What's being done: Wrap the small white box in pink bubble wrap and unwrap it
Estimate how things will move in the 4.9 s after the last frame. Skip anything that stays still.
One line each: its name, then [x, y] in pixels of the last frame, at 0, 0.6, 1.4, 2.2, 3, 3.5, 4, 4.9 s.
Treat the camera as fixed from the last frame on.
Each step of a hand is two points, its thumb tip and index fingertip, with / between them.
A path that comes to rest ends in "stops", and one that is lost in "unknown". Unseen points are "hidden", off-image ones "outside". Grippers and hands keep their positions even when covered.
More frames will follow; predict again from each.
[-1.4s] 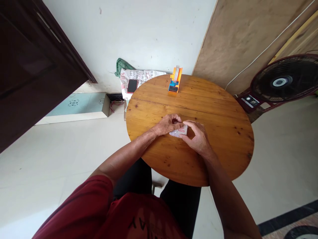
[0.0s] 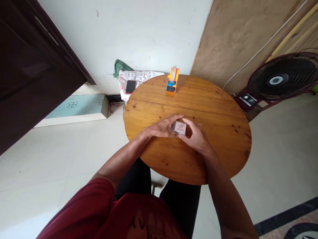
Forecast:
right hand: [181, 134]/[181, 120] [184, 135]/[185, 117] [184, 134]/[184, 116] [185, 134]/[185, 118] [185, 134]/[186, 118] [185, 134]/[185, 118] [189, 131]/[188, 118] [186, 129]/[184, 123]

